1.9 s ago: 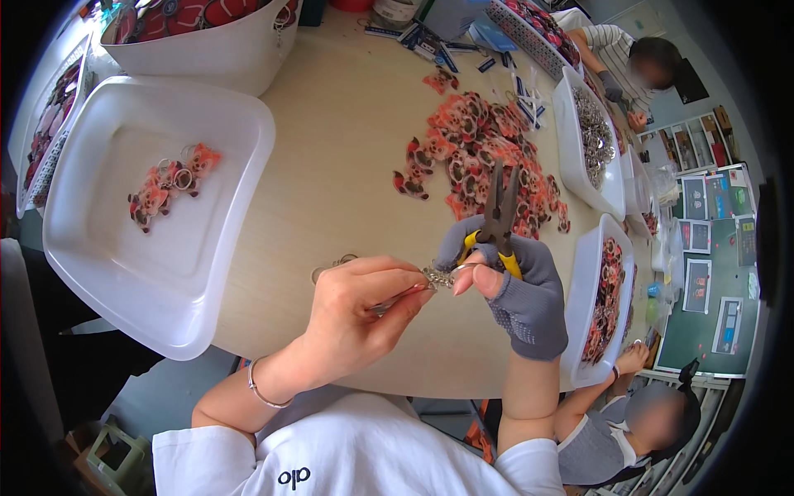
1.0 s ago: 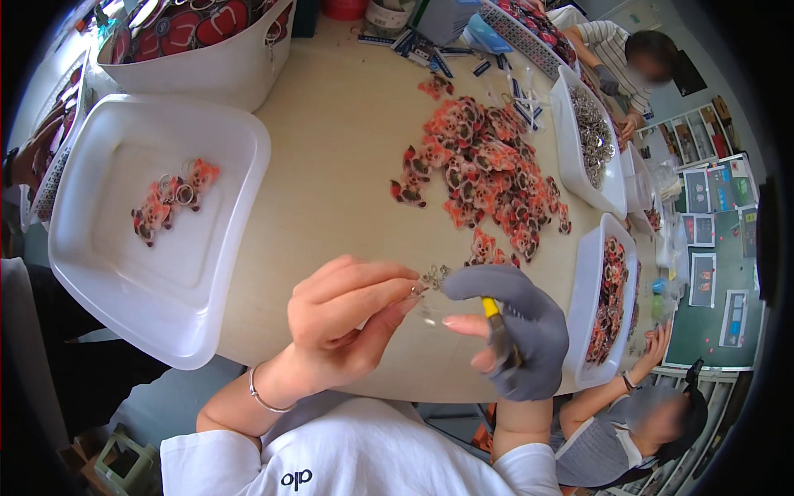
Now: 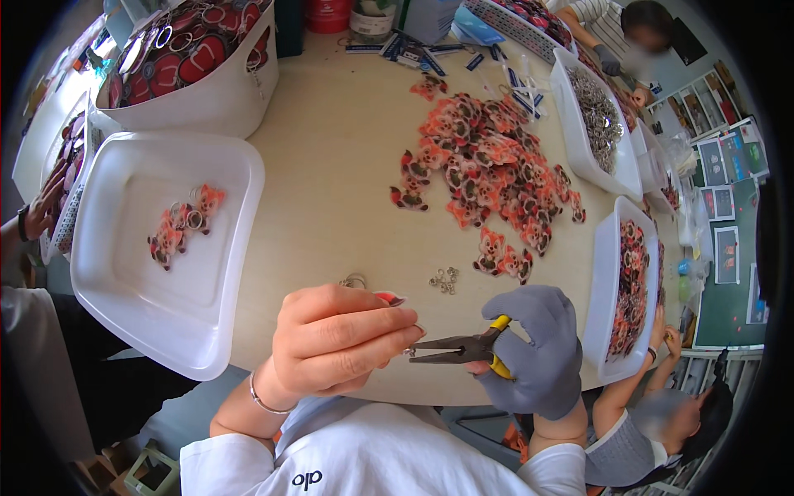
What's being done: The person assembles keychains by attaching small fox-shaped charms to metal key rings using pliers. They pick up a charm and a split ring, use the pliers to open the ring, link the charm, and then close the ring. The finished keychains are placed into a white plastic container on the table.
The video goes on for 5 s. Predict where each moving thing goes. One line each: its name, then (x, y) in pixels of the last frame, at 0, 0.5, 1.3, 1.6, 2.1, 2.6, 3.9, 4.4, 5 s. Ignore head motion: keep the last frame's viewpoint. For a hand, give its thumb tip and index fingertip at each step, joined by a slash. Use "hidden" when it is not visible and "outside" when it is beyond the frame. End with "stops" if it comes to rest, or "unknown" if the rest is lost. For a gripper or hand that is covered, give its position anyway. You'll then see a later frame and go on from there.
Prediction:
yellow-handled pliers: (475, 348) (467, 352) (451, 357) (483, 298) (496, 221) (501, 213) (433, 238) (474, 216) (484, 214)
fox charm: (386, 300) (382, 293) (377, 301) (316, 342) hidden hidden hidden hidden hidden
left hand: (392, 330)/(416, 329) (391, 325)/(412, 326) (380, 327)/(406, 326) (278, 342)/(286, 327) (187, 204)/(182, 173) (477, 255)/(485, 222) (375, 240)/(399, 198) (390, 248)/(386, 197) (400, 261)/(385, 228)
right hand: (469, 363)/(493, 347) (454, 368)/(478, 353) (453, 368)/(471, 358) (459, 315)/(482, 305) (489, 267)/(508, 228) (486, 259)/(509, 227) (441, 266)/(445, 259) (456, 249)/(465, 246) (459, 242)/(468, 239)

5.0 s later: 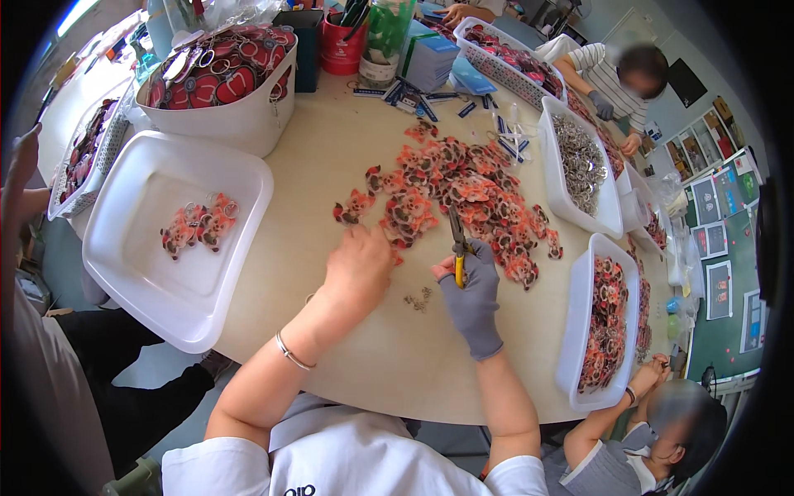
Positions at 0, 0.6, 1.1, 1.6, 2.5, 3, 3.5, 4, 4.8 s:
yellow-handled pliers: (459, 244) (467, 246) (468, 291) (469, 269) (435, 256) (427, 257) (428, 244) (357, 288) (397, 286)
fox charm: (392, 257) (393, 265) (396, 294) (385, 282) (395, 293) (396, 295) (362, 288) (294, 264) (299, 276)
small metal jump ring: hidden hidden hidden (425, 291) (409, 295) (408, 295) (399, 277) (320, 250) (325, 262)
left hand: (381, 282)/(371, 251) (395, 293)/(391, 270) (425, 295)/(412, 299) (413, 288)/(403, 291) (411, 308)/(393, 296) (408, 308)/(392, 300) (390, 287)/(388, 282) (317, 259)/(314, 255) (329, 275)/(328, 270)
right hand: (435, 268)/(443, 266) (433, 275)/(440, 273) (429, 311)/(442, 299) (423, 298)/(434, 287) (418, 296)/(423, 288) (417, 298)/(424, 288) (404, 282)/(411, 277) (359, 322)/(368, 300) (391, 315)/(391, 309)

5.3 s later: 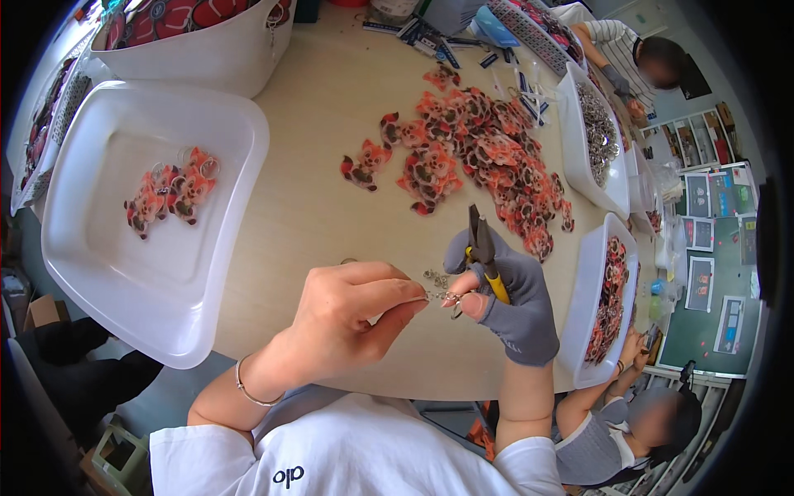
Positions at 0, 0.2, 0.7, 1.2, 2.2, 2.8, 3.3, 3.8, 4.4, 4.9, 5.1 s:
yellow-handled pliers: (484, 252) (480, 254) (487, 252) (486, 309) (463, 355) (450, 346) (447, 319) (514, 264) (491, 256) (479, 261) (455, 258)
fox charm: (387, 310) (384, 317) (385, 321) (385, 339) (390, 362) (386, 349) (189, 231) (161, 170) stops
small metal jump ring: (428, 295) (434, 298) (436, 298) (412, 322) (406, 349) hidden hidden hidden hidden hidden hidden
metal key ring with chain: (453, 305) (452, 307) (455, 307) (410, 327) (416, 344) hidden hidden hidden hidden hidden hidden
fox charm: (365, 165) (365, 165) (365, 165) (365, 165) (365, 165) (365, 165) (365, 165) (365, 165) (343, 164) (327, 164) (321, 164)
left hand: (411, 305)/(419, 298) (418, 306)/(427, 300) (415, 308)/(424, 300) (395, 316)/(408, 309) (413, 347)/(415, 330) (389, 330)/(402, 324) (158, 235)/(160, 226) (341, 152)/(315, 127) (356, 151)/(356, 140) (354, 154)/(336, 147) (330, 166)/(322, 167)
right hand: (458, 307)/(450, 296) (456, 311)/(447, 302) (458, 310)/(450, 301) (452, 344)/(472, 318) (439, 373)/(481, 355) (441, 364)/(469, 360) (423, 348)/(435, 326) (489, 271)/(488, 265) (471, 265)/(483, 243) (470, 266)/(478, 249) (444, 272)/(460, 252)

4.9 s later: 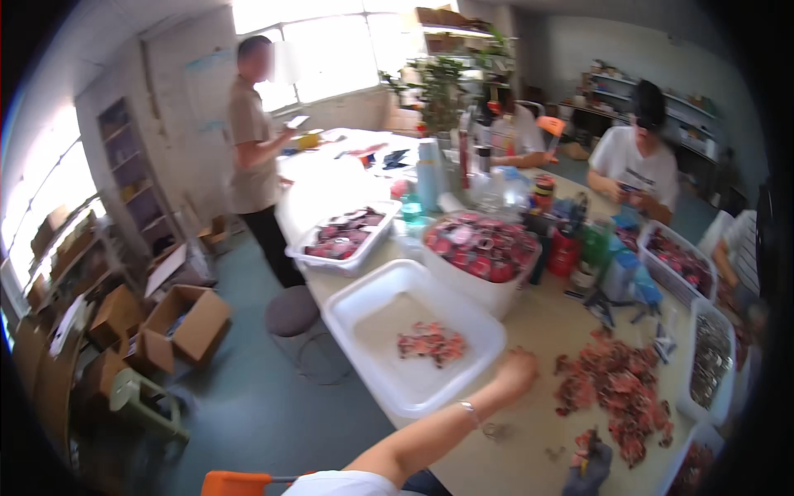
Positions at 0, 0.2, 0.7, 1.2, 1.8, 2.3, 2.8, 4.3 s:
yellow-handled pliers: (583, 455) (567, 448) (577, 447) (582, 450) (566, 433) (565, 438) (568, 436) (581, 433)
fox charm: (513, 376) (510, 375) (511, 386) (518, 387) (524, 403) (520, 394) (520, 397) (521, 401)
left hand: (532, 376)/(523, 369) (516, 379)/(511, 379) (509, 390)/(502, 374) (507, 397)/(516, 380) (532, 419)/(536, 398) (531, 406)/(530, 391) (531, 408)/(531, 394) (530, 410)/(532, 399)
right hand: (576, 457)/(586, 446) (557, 455)/(572, 445) (558, 456)/(568, 453) (566, 457)/(574, 455) (556, 451)/(566, 443) (556, 454)/(564, 447) (560, 453)/(568, 446) (571, 452)/(581, 443)

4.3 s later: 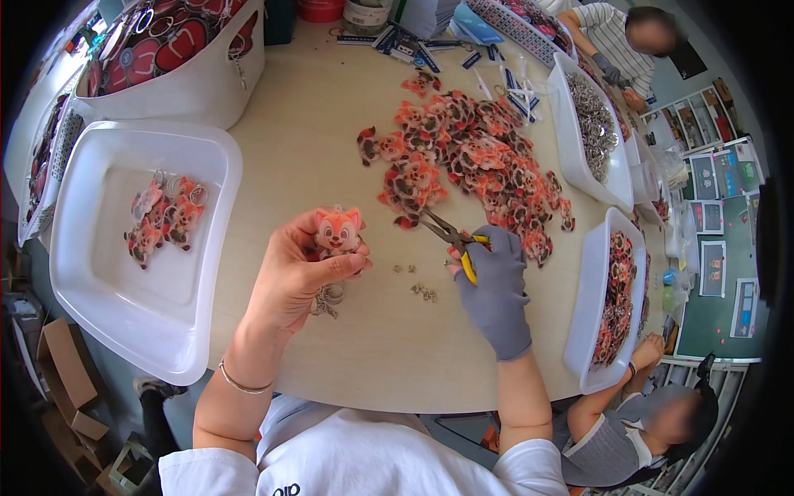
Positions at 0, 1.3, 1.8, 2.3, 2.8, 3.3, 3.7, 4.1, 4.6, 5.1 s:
yellow-handled pliers: (457, 241) (466, 255) (435, 245) (428, 251) (420, 248) (382, 234) (343, 264) (366, 251) (470, 221) (486, 232)
fox charm: (337, 237) (386, 267) (394, 288) (391, 300) (363, 294) (307, 291) (268, 316) (277, 307) (366, 313) (372, 319)
small metal jump ring: hidden (428, 271) (416, 287) (417, 291) (406, 277) (349, 265) (307, 285) (320, 277) (408, 291) (418, 299)
metal key ring with chain: hidden hidden hidden hidden hidden hidden (337, 291) (353, 280) (429, 279) (440, 294)
left hand: (362, 257)/(354, 230) (410, 276)/(403, 267) (419, 297)/(402, 292) (418, 304)/(406, 299) (394, 288)/(396, 280) (339, 277)/(343, 270) (303, 292)/(303, 286) (317, 288)/(316, 283) (398, 306)/(398, 301) (408, 313)/(409, 305)
right hand: (454, 270)/(463, 256) (429, 280)/(437, 275) (424, 284)/(428, 276) (427, 295)/(430, 283) (416, 281)/(425, 271) (361, 272)/(366, 263) (342, 304)/(355, 280) (364, 276)/(375, 270) (444, 264)/(428, 275) (461, 279)/(440, 284)

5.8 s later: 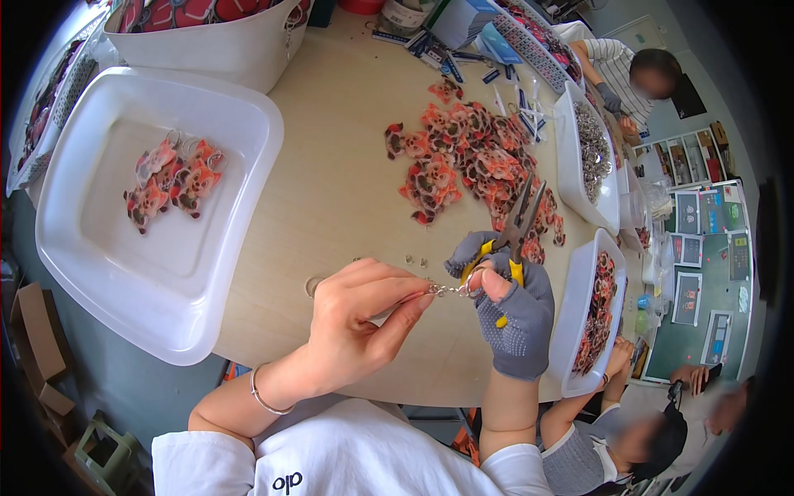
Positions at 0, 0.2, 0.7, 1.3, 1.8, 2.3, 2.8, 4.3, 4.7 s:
yellow-handled pliers: (512, 237) (514, 247) (462, 344) (449, 352) (444, 352) (497, 248) (496, 235) (458, 252) (486, 249)
fox charm: (395, 308) (397, 309) (378, 348) (375, 354) (373, 351) (184, 285) (161, 153) stops
small metal jump ring: (434, 289) (431, 291) (412, 333) (405, 334) (399, 337) hidden hidden hidden hidden
metal key ring with chain: (468, 285) (467, 295) (410, 338) (413, 339) hidden hidden hidden hidden hidden
fox charm: (476, 253) (476, 253) (476, 253) (476, 253) (476, 253) (476, 253) (470, 264) (401, 268) (409, 281)
left hand: (421, 298)/(426, 290) (415, 300)/(422, 290) (401, 325)/(414, 315) (384, 321)/(419, 312) (382, 319)/(422, 310) (181, 277)/(182, 249) (388, 325)/(412, 278) (421, 280)/(411, 263) (429, 292)/(421, 280)
right hand: (488, 276)/(467, 281) (485, 290)/(465, 289) (441, 362)/(468, 347) (436, 365)/(459, 356) (443, 369)/(463, 363) (466, 282)/(488, 267) (471, 264)/(494, 256) (430, 286)/(446, 277) (446, 283)/(452, 280)

